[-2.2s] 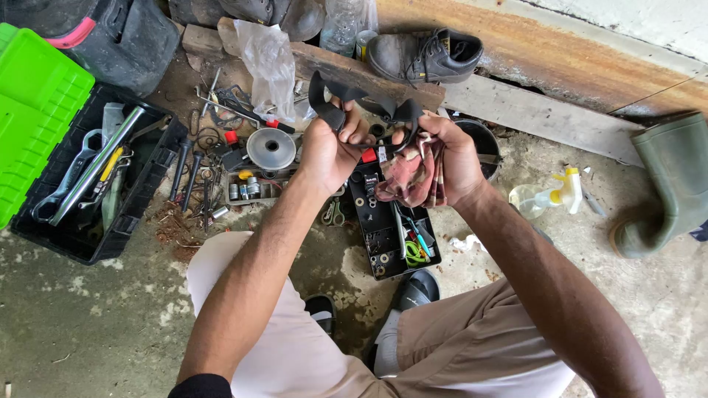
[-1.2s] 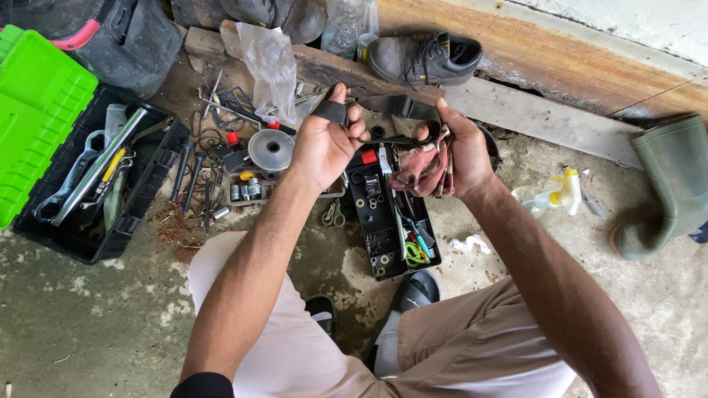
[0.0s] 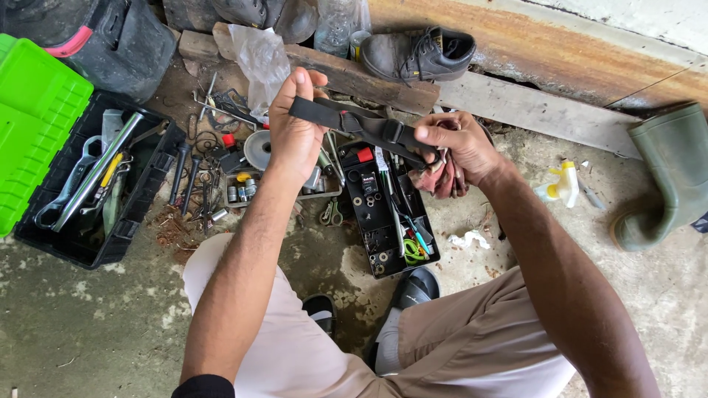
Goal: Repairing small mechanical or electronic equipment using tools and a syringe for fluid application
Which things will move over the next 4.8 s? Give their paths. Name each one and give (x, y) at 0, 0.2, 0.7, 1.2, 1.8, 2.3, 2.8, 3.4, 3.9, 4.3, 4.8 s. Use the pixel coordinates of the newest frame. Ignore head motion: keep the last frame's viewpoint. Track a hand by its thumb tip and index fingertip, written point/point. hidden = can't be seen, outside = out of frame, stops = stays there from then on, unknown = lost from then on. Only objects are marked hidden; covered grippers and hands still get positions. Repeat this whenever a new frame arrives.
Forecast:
black strap with buckle: (363, 125) (370, 120) (412, 127) (410, 121) (402, 131) (394, 124) (385, 128) (373, 115) (371, 146) (385, 149) (384, 149)
pink patterned cloth: (441, 171) (440, 173) (450, 173) (447, 174) (442, 175) (439, 173) (429, 174) (428, 173) (407, 166) (428, 189) (434, 191)
left hand: (300, 73)/(322, 83) (318, 81)/(317, 80) (384, 164)/(386, 138) (382, 140)/(384, 131) (369, 132)/(375, 148) (374, 139)/(372, 125) (356, 131)/(355, 106) (379, 123)/(377, 100) (371, 114)/(378, 93) (379, 129)/(375, 108) (373, 116)/(375, 127)
right hand: (415, 134)/(414, 137) (431, 124)/(431, 127) (459, 106)/(451, 123) (453, 107)/(442, 120) (443, 110)/(434, 120) (438, 108)/(429, 120) (422, 112)/(415, 123) (399, 134)/(398, 118) (374, 190)/(378, 163) (396, 172)/(401, 167) (410, 181)/(409, 185)

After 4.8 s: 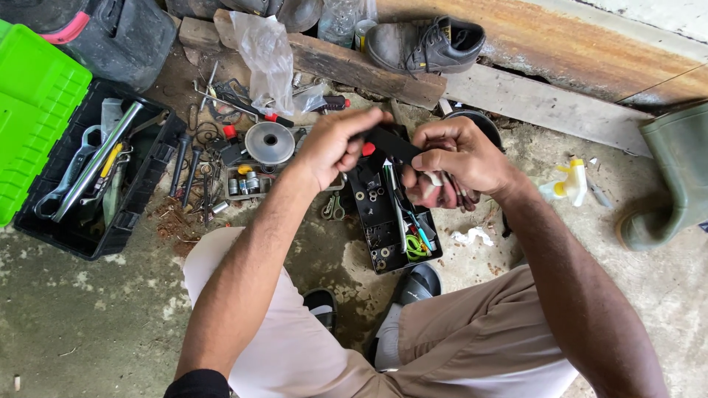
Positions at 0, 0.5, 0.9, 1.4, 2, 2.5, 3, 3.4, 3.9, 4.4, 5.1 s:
black strap with buckle: (389, 144) (397, 124) (395, 117) (403, 108) (419, 141) (410, 128) (448, 131) (447, 98) (451, 66) (438, 79) (480, 120)
pink patterned cloth: (440, 188) (463, 176) (463, 167) (469, 160) (471, 159) (433, 166) (495, 107) (446, 151) (482, 108) (483, 136) (513, 153)
left hand: (378, 110)/(380, 121) (361, 90)/(369, 92) (358, 84)/(374, 99) (354, 86)/(374, 87) (398, 145)/(406, 112) (430, 156)/(428, 131) (450, 119)/(447, 128) (446, 79)/(446, 63) (452, 89)/(438, 41) (455, 121)/(442, 50) (464, 141)/(476, 114)
right hand: (415, 177)/(414, 181) (450, 142)/(441, 145) (459, 127)/(452, 120) (464, 108)/(463, 115) (464, 109)/(464, 111) (446, 103)/(454, 80) (533, 54)/(510, 71) (438, 113)/(432, 102) (507, 63)/(484, 71) (479, 124)/(477, 106) (482, 131)/(495, 115)

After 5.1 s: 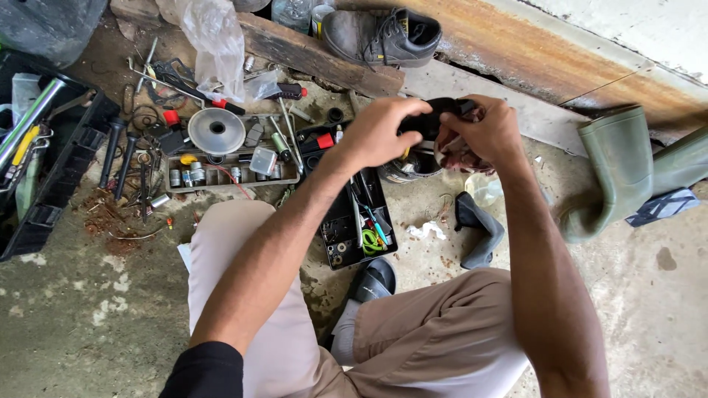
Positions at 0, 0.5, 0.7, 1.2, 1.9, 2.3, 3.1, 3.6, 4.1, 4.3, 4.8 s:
pink patterned cloth: (465, 149) (474, 150) (468, 149) (428, 150) (353, 161) (306, 140) (201, 153) (163, 219) (237, 167) (286, 155) (270, 156)
left hand: (417, 136)/(430, 108) (399, 129)/(406, 111) (398, 132)/(403, 117) (379, 149)/(385, 128) (346, 189)/(330, 152) (288, 188)/(285, 129) (181, 191)/(184, 153) (165, 212)/(152, 191) (229, 126)/(235, 126) (249, 160)/(261, 131) (275, 172)/(267, 143)
right hand: (436, 126)/(449, 110) (450, 129)/(461, 116) (443, 133)/(452, 119) (410, 158)/(404, 120) (336, 148)/(334, 121) (332, 159)/(329, 147) (217, 152)/(201, 125) (185, 228)/(181, 201) (263, 144)/(263, 132) (312, 134)/(306, 108) (259, 177)/(267, 146)

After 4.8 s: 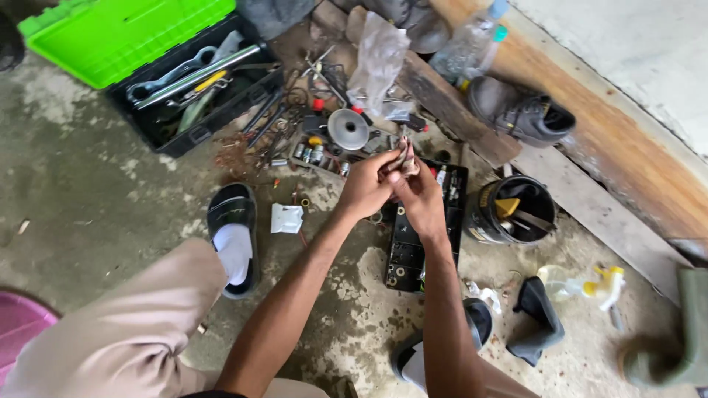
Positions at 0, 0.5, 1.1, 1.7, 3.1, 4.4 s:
pink patterned cloth: (403, 161) (387, 180) (376, 193) (409, 191) (432, 214) (414, 186)
left hand: (401, 175)/(405, 151) (356, 180)/(351, 159) (381, 179)/(375, 171) (411, 204)/(418, 184) (422, 139)/(422, 145) (432, 138)/(436, 151)
right hand: (388, 173)/(401, 153) (427, 171)/(421, 186) (387, 179)/(377, 189) (406, 184)/(393, 182) (447, 205)/(437, 205) (426, 161)/(414, 167)

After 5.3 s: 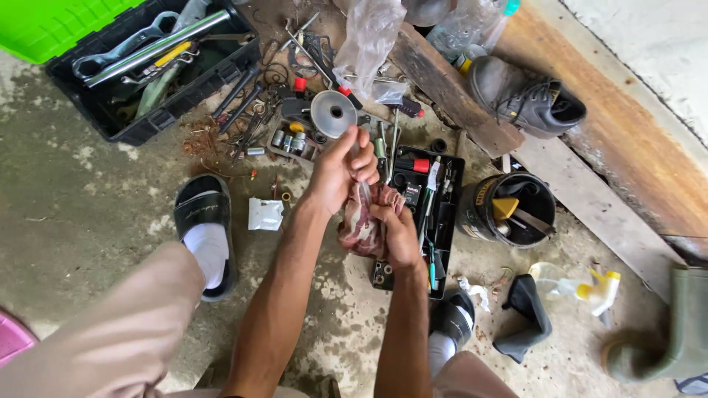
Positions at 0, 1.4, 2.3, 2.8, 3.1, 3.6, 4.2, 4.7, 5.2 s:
pink patterned cloth: (368, 221) (341, 258) (338, 245) (360, 253) stops
clear syringe barrel: (363, 186) hidden hidden (320, 187) (349, 195) (371, 192) (370, 192) (359, 180) (354, 176)
thin syringe plunger: hidden hidden (348, 213) (362, 233) stops
left hand: (350, 125)/(363, 143) (273, 137)/(286, 141) (290, 157)/(303, 161) (320, 178)/(328, 174) (351, 183)/(354, 179) (374, 190)/(375, 177) (368, 191)/(369, 177) (357, 179)/(358, 166) (351, 176)/(351, 164)
right hand: (366, 210)/(367, 212) (316, 225)/(323, 246) (342, 220)/(351, 234) (364, 232)/(375, 226) (419, 235)/(430, 225) (431, 230)/(433, 224) (403, 202)/(394, 206) (402, 208)/(390, 213) (402, 206)/(388, 211)

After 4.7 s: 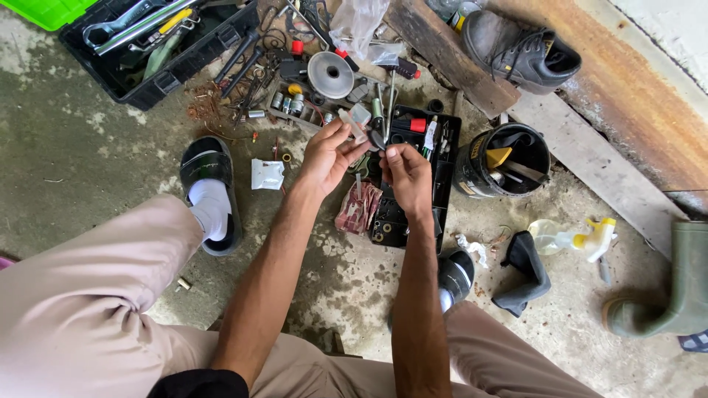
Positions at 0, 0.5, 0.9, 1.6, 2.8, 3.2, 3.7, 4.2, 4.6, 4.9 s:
clear syringe barrel: (352, 126) (348, 125) (348, 124) (347, 127) (359, 134) (369, 136) (367, 137) (364, 145) (364, 148) (358, 145)
small dark flat piece: (377, 139) (376, 137) (377, 137) (375, 138) (374, 139) (365, 146) (366, 149) (352, 153) (356, 151) hidden
left hand: (349, 124)/(351, 114) (344, 123)/(344, 114) (344, 122)/(345, 114) (345, 124)/(344, 117) (355, 138)/(353, 123) (363, 162)/(359, 134) (353, 154)/(349, 122) (347, 156)/(346, 111) (345, 156)/(346, 107) (345, 152)/(353, 129)
right hand: (392, 148)/(381, 155) (392, 146)/(379, 152) (390, 146)/(380, 154) (390, 146)/(382, 153) (394, 146)/(385, 151) (380, 153)/(379, 154) (378, 157)/(378, 157) (362, 159)/(363, 158) (369, 158)/(369, 158) (407, 157)/(405, 159)

